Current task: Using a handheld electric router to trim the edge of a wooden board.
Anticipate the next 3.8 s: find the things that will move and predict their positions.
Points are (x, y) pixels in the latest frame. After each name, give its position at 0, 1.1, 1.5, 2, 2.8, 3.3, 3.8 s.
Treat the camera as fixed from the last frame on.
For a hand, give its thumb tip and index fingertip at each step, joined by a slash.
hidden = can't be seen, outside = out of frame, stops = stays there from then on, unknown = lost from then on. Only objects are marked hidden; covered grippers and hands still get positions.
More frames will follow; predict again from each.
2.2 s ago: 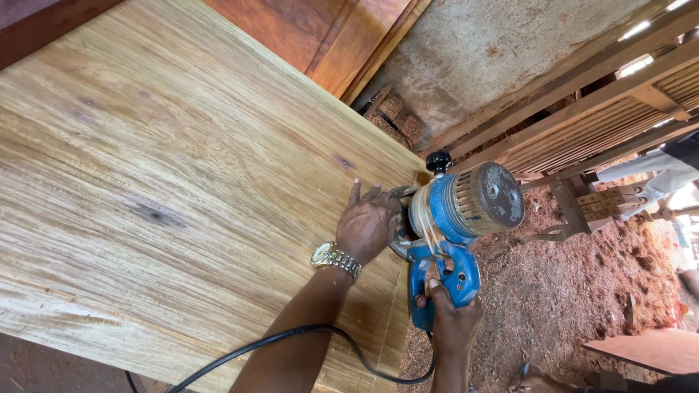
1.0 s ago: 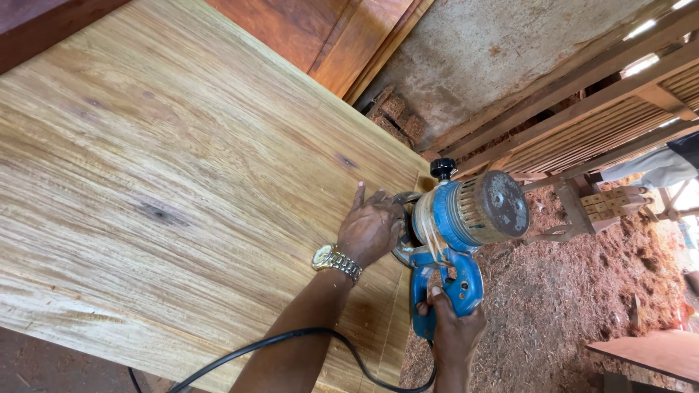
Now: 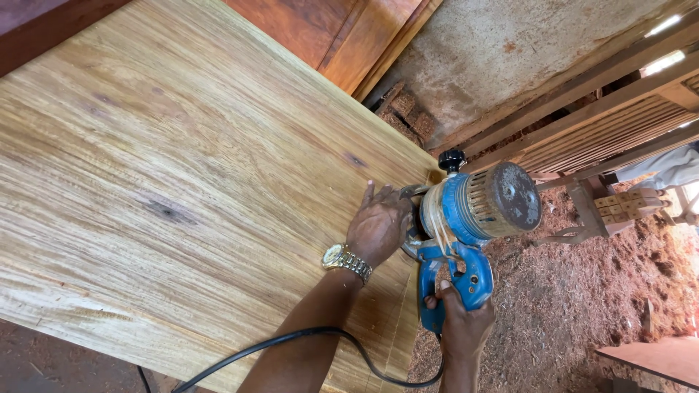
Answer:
blue electric router with black cord: (464, 219) (461, 223) (462, 225) (462, 227) (463, 228) (506, 214) (522, 203)
left hand: (404, 219)/(405, 206) (404, 222)/(405, 209) (404, 223)/(406, 210) (404, 225)/(406, 215) (404, 225)/(406, 215) (375, 203)/(372, 169) (352, 192)/(358, 159)
right hand: (445, 282)/(451, 278) (441, 286)/(447, 283) (441, 287)/(447, 285) (442, 290)/(448, 288) (438, 292)/(455, 272) (474, 289)/(501, 263) (490, 281)/(512, 260)

